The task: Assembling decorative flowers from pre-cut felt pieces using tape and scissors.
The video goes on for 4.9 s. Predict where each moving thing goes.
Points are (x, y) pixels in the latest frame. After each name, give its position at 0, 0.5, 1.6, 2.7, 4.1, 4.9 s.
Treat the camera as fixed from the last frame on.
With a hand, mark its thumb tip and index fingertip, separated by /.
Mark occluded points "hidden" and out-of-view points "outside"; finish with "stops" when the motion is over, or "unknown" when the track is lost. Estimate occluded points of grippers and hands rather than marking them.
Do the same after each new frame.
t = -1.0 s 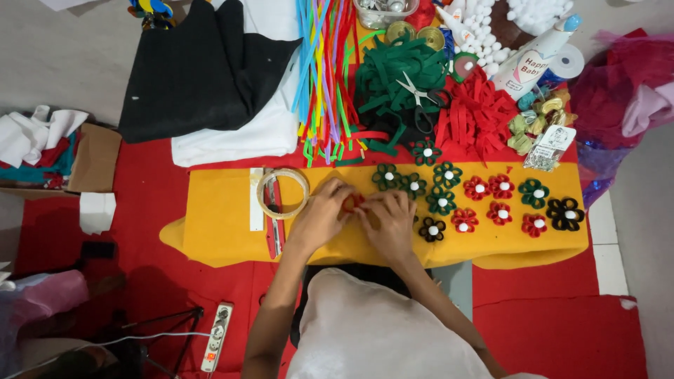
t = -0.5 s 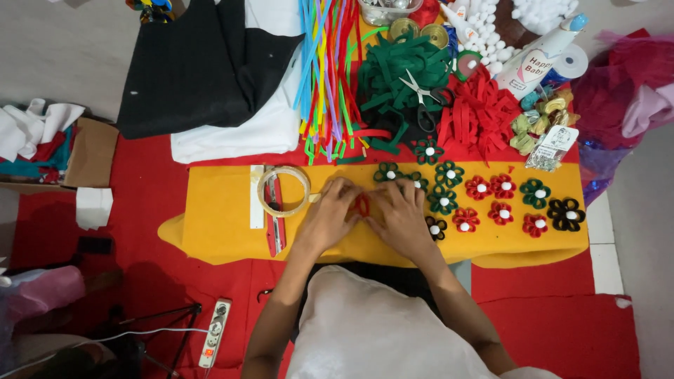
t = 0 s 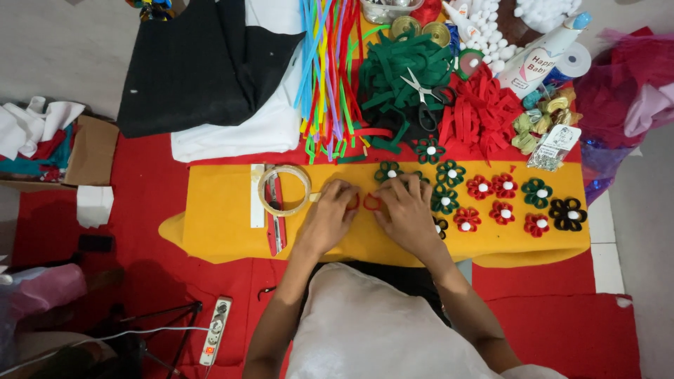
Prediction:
black-handled scissors: (423, 96) (423, 96) (423, 96) (423, 96) (497, 74) (507, 112)
left hand: (354, 210)/(358, 192) (357, 214)/(358, 190) (348, 211)/(359, 190) (355, 212)/(361, 192) (300, 209)/(282, 191) (293, 208)/(280, 188)
right hand: (377, 210)/(376, 197) (372, 216)/(375, 195) (376, 205)/(371, 200) (373, 213)/(369, 197) (465, 92)/(479, 64) (475, 108)/(490, 101)

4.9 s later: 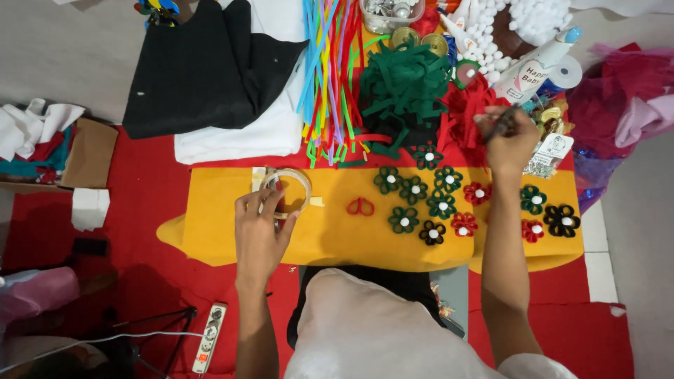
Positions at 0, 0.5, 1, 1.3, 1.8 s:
roll of yellow tape: (285, 193) (288, 191) (292, 195) (314, 189) (347, 184)
black-handled scissors: (503, 122) (513, 121) (480, 159) (416, 168) (436, 207)
red felt strip: hidden (485, 117) (434, 155) (381, 180) (342, 211)
left hand: (295, 212)/(282, 192) (312, 226)/(298, 195) (305, 217)/(300, 219) (331, 211)/(319, 199) (332, 193)/(336, 190)
right hand: (473, 118)/(487, 111) (480, 112)/(493, 108) (428, 157)/(442, 150) (375, 181)/(382, 168) (387, 211)/(396, 197)

